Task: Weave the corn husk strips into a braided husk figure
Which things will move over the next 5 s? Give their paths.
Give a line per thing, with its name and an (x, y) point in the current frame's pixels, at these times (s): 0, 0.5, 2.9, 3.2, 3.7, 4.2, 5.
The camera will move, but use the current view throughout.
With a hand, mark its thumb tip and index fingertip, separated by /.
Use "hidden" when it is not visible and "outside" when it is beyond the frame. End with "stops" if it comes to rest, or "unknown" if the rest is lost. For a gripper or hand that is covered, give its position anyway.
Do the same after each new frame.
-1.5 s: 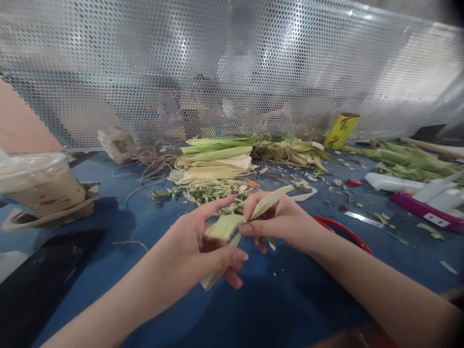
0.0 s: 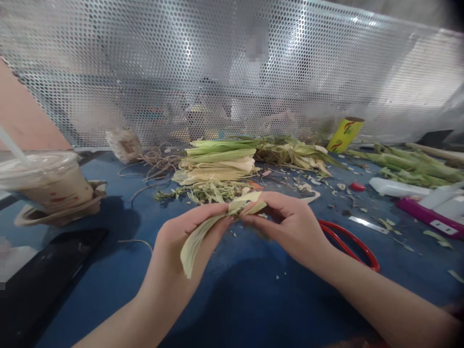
knotted pale green corn husk strips: (232, 214) (235, 219) (234, 236) (234, 236) (238, 259) (243, 251) (246, 241)
right hand: (244, 217)/(244, 220) (244, 218)/(249, 189) (245, 243)/(247, 249) (243, 243)/(245, 244) (250, 262)/(242, 268) (260, 253)/(244, 259) (261, 250)/(255, 257)

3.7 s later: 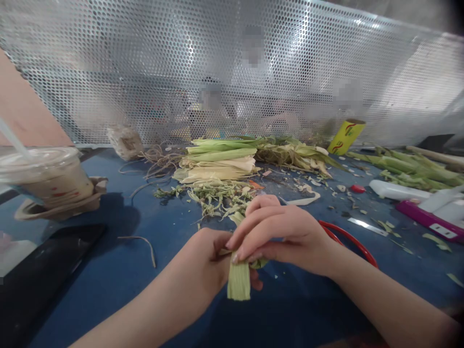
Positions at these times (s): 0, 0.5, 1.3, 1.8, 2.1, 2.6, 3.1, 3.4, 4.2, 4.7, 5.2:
knotted pale green corn husk strips: (238, 256) (243, 249) (246, 239) (244, 236) (239, 235) (239, 233) (237, 217) (232, 217) (238, 221) (242, 219) (244, 221)
left hand: (256, 262)/(267, 278) (256, 252)/(264, 274) (256, 243)/(259, 269) (248, 242)/(252, 272) (241, 244)/(242, 275) (240, 237)/(238, 270) (234, 216)/(228, 242) (228, 216)/(227, 238) (247, 231)/(237, 244) (244, 236)/(244, 226) (243, 245)/(226, 209)
right hand: (250, 259)/(242, 265) (260, 251)/(244, 257) (261, 248)/(255, 254) (259, 244)/(257, 256) (260, 251)/(251, 264) (256, 248)/(237, 235) (238, 249)/(253, 251) (252, 242)/(270, 261) (265, 247)/(262, 244) (249, 237)/(237, 209) (240, 241)/(240, 228)

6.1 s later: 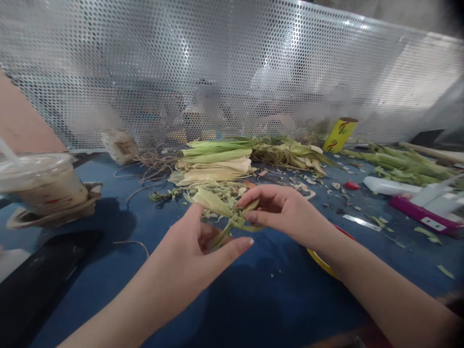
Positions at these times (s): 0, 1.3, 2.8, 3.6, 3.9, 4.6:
knotted pale green corn husk strips: (236, 218) (238, 238) (242, 233) (243, 232) (237, 236) (235, 231)
left hand: (246, 237)/(230, 212) (251, 251)/(253, 265) (245, 245)/(206, 194) (248, 251)/(209, 191) (244, 266)/(218, 205) (248, 269)/(228, 211)
right hand: (244, 218)/(239, 209) (236, 242)/(237, 241) (238, 249)/(247, 250) (239, 250)/(240, 239) (234, 250)/(242, 243) (229, 241)/(235, 234)

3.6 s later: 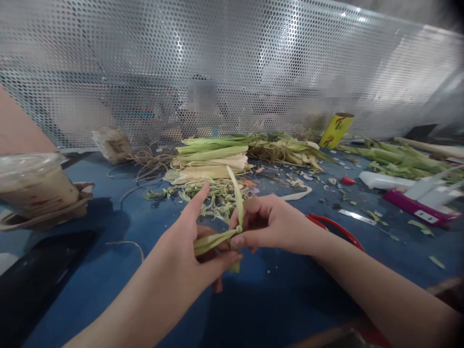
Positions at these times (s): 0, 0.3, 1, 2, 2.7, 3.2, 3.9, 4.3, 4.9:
knotted pale green corn husk strips: (238, 230) (231, 234) (229, 229) (232, 225) (231, 226) (234, 237) (233, 238) (232, 243) (243, 268)
left hand: (242, 249)/(204, 189) (239, 264)/(213, 203) (243, 267)/(223, 209) (235, 248)/(226, 241) (233, 250)/(222, 227) (245, 251)/(241, 253) (236, 248)/(234, 243) (241, 250)/(245, 259) (250, 278)/(246, 293)
right hand: (233, 248)/(234, 237) (228, 248)/(236, 241) (223, 239)/(230, 232) (228, 237)/(235, 232) (227, 228)/(234, 235) (229, 245)/(243, 232) (235, 253)/(240, 229) (252, 253)/(261, 246) (274, 286)/(281, 284)

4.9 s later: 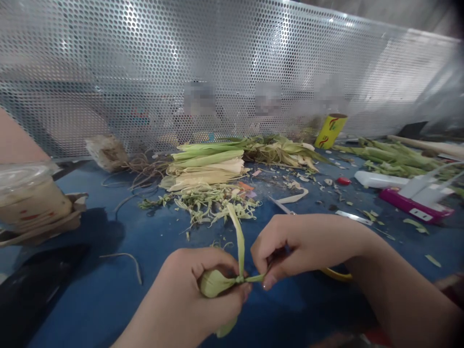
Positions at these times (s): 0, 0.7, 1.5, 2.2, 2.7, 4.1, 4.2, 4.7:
knotted pale green corn husk strips: (239, 279) (241, 252) (239, 252) (226, 237) (229, 231) (228, 228) (228, 229) (229, 241)
left hand: (247, 290)/(244, 306) (251, 286)/(220, 218) (241, 267)/(200, 206) (238, 261)/(212, 206) (221, 227)/(233, 230) (236, 237)/(236, 252) (238, 240)/(237, 259) (245, 252)/(244, 262)
right hand: (271, 298)/(278, 295) (257, 284)/(235, 255) (243, 283)/(232, 263) (223, 244)/(227, 245) (226, 238)/(231, 243) (226, 229)/(222, 230) (227, 230)/(226, 228) (228, 226)/(220, 225)

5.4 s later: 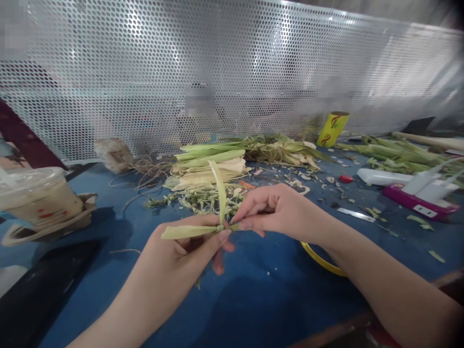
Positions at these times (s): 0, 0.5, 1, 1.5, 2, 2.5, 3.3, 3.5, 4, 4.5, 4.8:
knotted pale green corn husk strips: (222, 228) (215, 209) (212, 212) (216, 215) (221, 218) (216, 223) (227, 227) (227, 227) (225, 221) (217, 229) (223, 235)
left hand: (234, 232)/(233, 250) (219, 214)/(221, 206) (221, 216)/(217, 213) (219, 221)/(215, 211) (229, 224)/(218, 201) (224, 228)/(216, 220) (235, 237)/(238, 242) (237, 235)/(240, 240) (227, 224)/(232, 235) (235, 237)/(237, 253) (239, 239)/(241, 269)
right hand: (238, 229)/(235, 227) (231, 231)/(223, 227) (236, 228)/(234, 236) (232, 219)/(235, 219) (229, 217)/(232, 220) (238, 232)/(225, 237) (226, 229)/(235, 194) (226, 224)/(242, 179) (238, 220)/(246, 221) (240, 229)/(225, 242) (234, 229)/(219, 211)

